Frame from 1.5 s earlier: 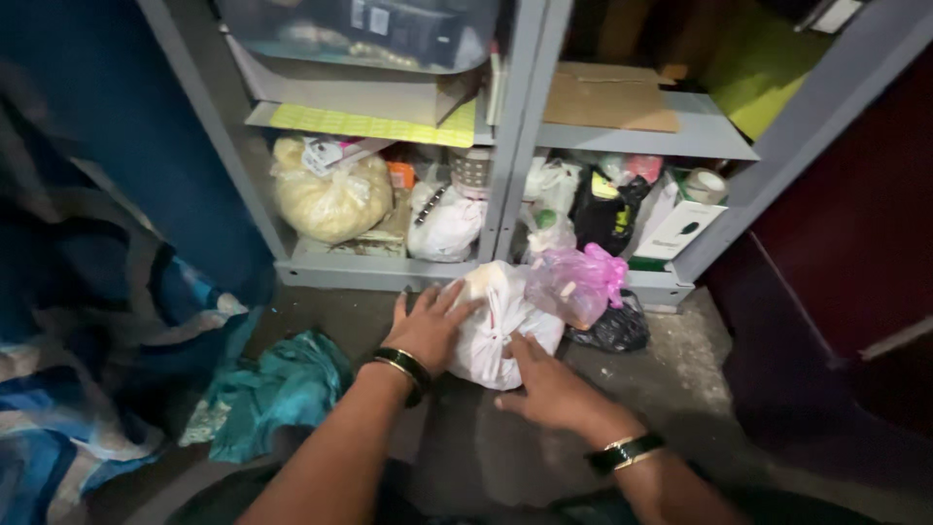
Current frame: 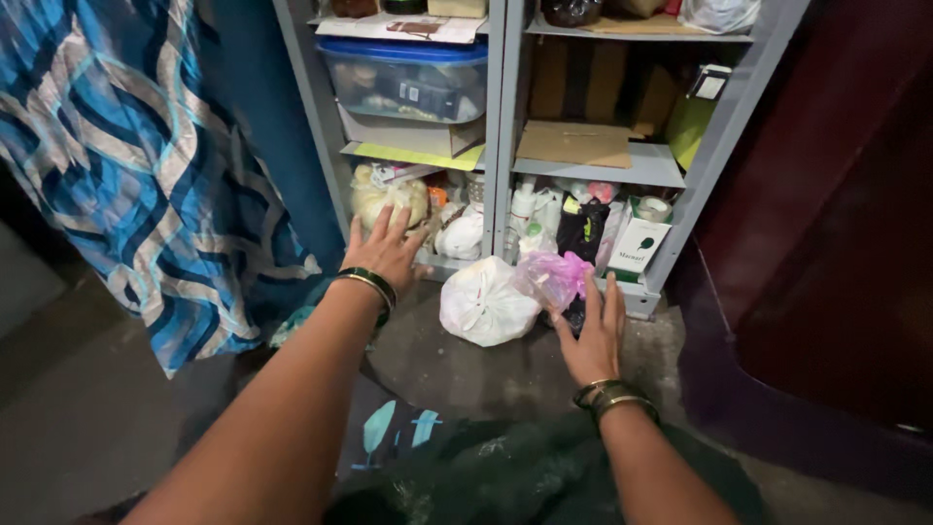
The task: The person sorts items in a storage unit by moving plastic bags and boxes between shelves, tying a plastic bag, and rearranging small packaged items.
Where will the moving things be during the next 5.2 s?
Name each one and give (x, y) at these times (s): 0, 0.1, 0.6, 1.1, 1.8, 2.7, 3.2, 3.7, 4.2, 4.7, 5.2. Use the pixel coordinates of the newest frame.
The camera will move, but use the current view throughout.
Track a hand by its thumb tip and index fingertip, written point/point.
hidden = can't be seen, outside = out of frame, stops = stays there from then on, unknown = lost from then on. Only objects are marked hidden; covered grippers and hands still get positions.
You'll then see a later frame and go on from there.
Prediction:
bunch of pink and white packets: (397, 172) (397, 172) (397, 172) (397, 172) (397, 172) (397, 172) (397, 172) (397, 172) (397, 172) (397, 172) (444, 186)
left hand: (430, 269)/(428, 223) (426, 273)/(420, 227) (453, 265)/(448, 222) (536, 242)/(529, 207) (456, 211)/(447, 171) (427, 263)/(410, 231) (455, 296)/(451, 256) (441, 253)/(433, 224) (438, 253)/(423, 218) (429, 251)/(404, 225) (425, 233)/(397, 222)
right hand: (556, 318)/(589, 273) (554, 321)/(585, 275) (551, 298)/(562, 250) (587, 297)/(598, 251) (521, 261)/(528, 203) (480, 215)/(479, 163) (507, 286)/(508, 247) (470, 246)/(471, 219) (459, 237)/(468, 203) (415, 221)/(458, 190) (448, 230)/(456, 222)

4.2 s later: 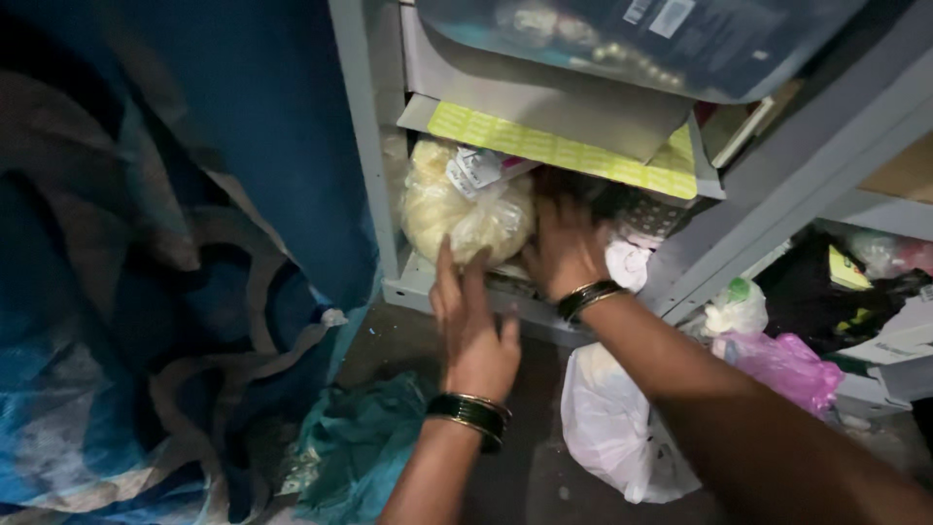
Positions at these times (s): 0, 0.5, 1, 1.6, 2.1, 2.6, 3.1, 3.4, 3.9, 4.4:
clear bag of pale yellow contents: (465, 209) (460, 199) (486, 225) (500, 404) (511, 493) stops
bunch of pink and white packets: (485, 171) (485, 171) (571, 215) (543, 257) (570, 250) (563, 267) (523, 295) (498, 280) (503, 303) (483, 350)
left hand: (513, 314)/(489, 248) (487, 297)/(438, 242) (489, 274)/(424, 234) (502, 334)/(480, 258) (498, 322)/(497, 275) (553, 315)/(492, 241) (506, 278)/(460, 245) (494, 274)/(446, 252) (503, 267)/(482, 249) (459, 272)/(428, 278)
right hand: (523, 250)/(543, 191) (455, 229)/(529, 169) (523, 257)/(529, 235) (528, 348)/(530, 326) (574, 256)/(560, 244) (565, 318)/(557, 295) (591, 283)/(534, 283) (526, 284)/(507, 257) (519, 331)/(517, 277) (501, 357)/(486, 338)

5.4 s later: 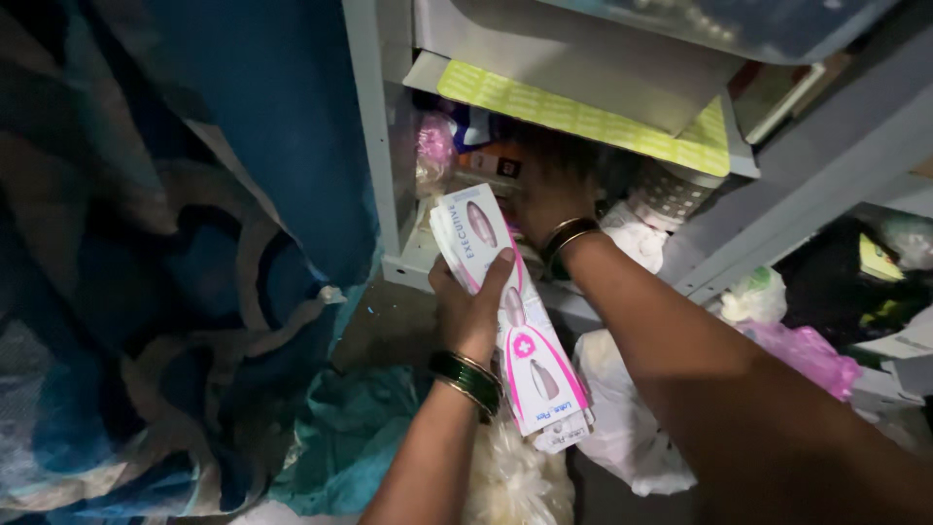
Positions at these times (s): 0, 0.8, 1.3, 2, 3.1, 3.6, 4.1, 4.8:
small translucent white plastic bag: hidden hidden hidden (570, 206) (570, 206) (570, 206) (570, 206) (572, 184)
right hand: (513, 192)/(525, 148) (477, 156)/(480, 115) (519, 158)/(530, 115) (540, 137)/(541, 117) (543, 133)/(542, 113) (554, 141)/(553, 119) (561, 145)/(558, 124) (574, 161)/(582, 147)

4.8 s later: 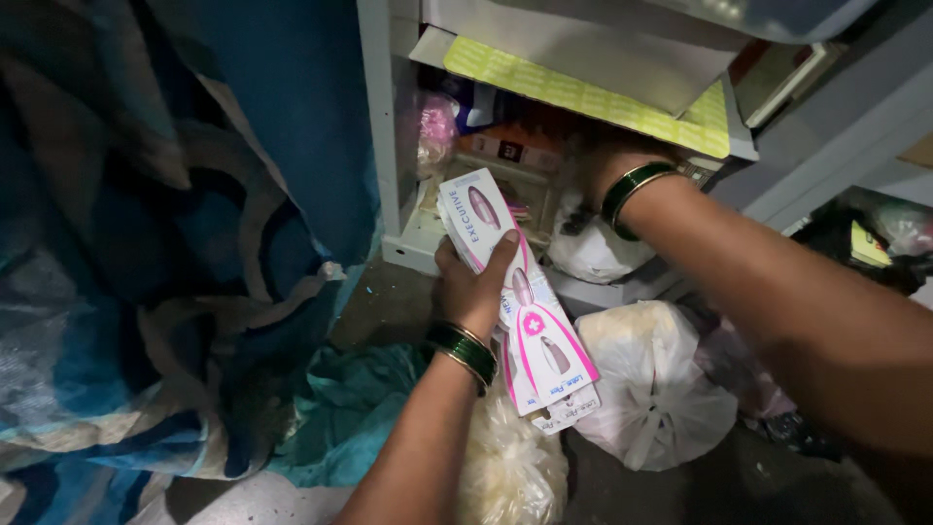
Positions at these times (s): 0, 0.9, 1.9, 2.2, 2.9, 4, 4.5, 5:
bunch of pink and white packets: (518, 298) (523, 299) (516, 305) (522, 301) (518, 301) (526, 154) (506, 132) (491, 130)
small translucent white plastic bag: (573, 168) (540, 146) (432, 123) (438, 118) (436, 125) stops
left hand: (513, 239)/(460, 234) (519, 241)/(461, 237) (508, 242)/(458, 238) (511, 242)/(462, 236) (513, 239)/(463, 237) (473, 225)/(472, 226) (473, 229)/(476, 235) (468, 232)/(469, 230)
right hand: (576, 145)/(584, 131) (570, 189)/(540, 147) (443, 124)/(446, 120) (442, 104)/(452, 88) (502, 143)/(505, 113) (562, 92)/(559, 101) (527, 88)/(527, 94) (494, 89)/(491, 97)

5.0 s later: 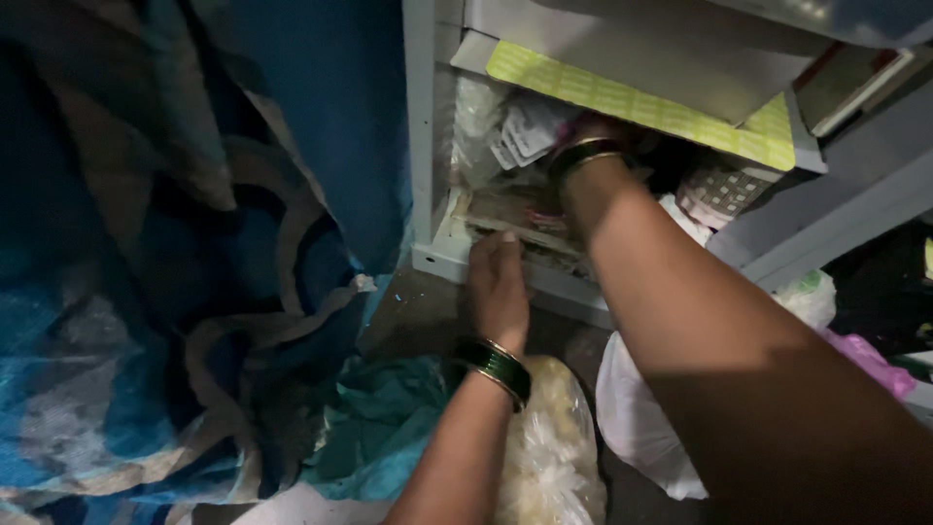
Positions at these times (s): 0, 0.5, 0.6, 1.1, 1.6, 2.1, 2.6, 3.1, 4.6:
bunch of pink and white packets: (532, 131) (542, 115) (539, 114) (540, 105) (563, 117) (544, 107) (542, 111) (572, 112) (571, 106)
left hand: (507, 236)/(507, 233) (518, 239)/(518, 237) (518, 242)/(518, 243) (518, 244)/(518, 240) (519, 244)/(518, 240) (526, 253)/(520, 244) (531, 252)/(524, 242) (530, 255)/(524, 244) (535, 258)/(530, 249)
right hand: (537, 89)/(533, 97) (609, 82)/(578, 86) (618, 79)/(585, 81) (615, 87)/(589, 84) (632, 99)/(601, 89) (608, 91)/(578, 89) (600, 89)/(569, 86) (638, 95)/(620, 90) (541, 150)/(545, 103)

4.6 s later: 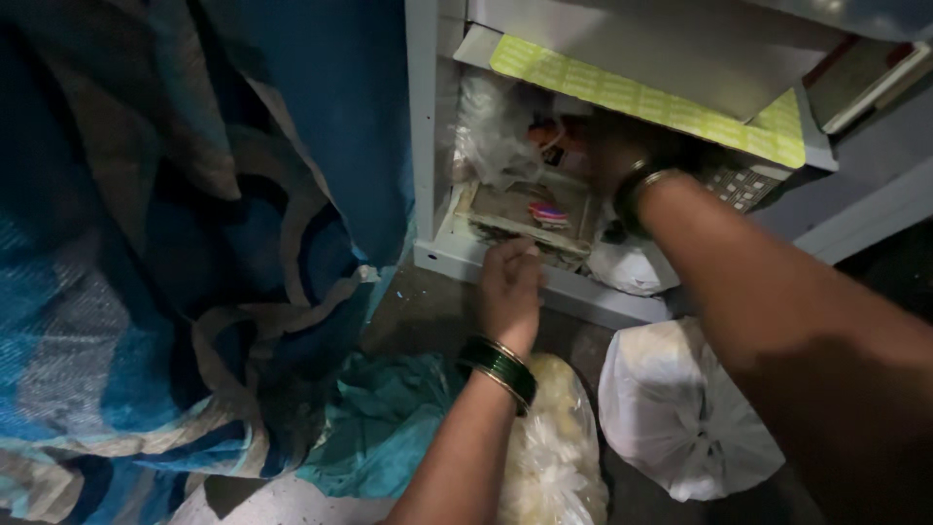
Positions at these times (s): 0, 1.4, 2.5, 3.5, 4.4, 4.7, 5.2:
bunch of pink and white packets: (569, 106) (535, 135) (555, 132) (561, 139) (561, 139) (566, 137) (547, 139)
left hand: (533, 257)/(527, 248) (529, 256)/(522, 243) (532, 255)/(528, 249) (530, 249)/(524, 237) (531, 243)/(520, 226) (537, 231)/(529, 219) (525, 232)/(517, 219)
right hand: (539, 150)/(543, 104) (553, 161)/(557, 110) (582, 153)/(601, 113) (573, 204)/(599, 128) (610, 243)/(595, 242) (609, 129)/(569, 133) (586, 79)/(550, 84)

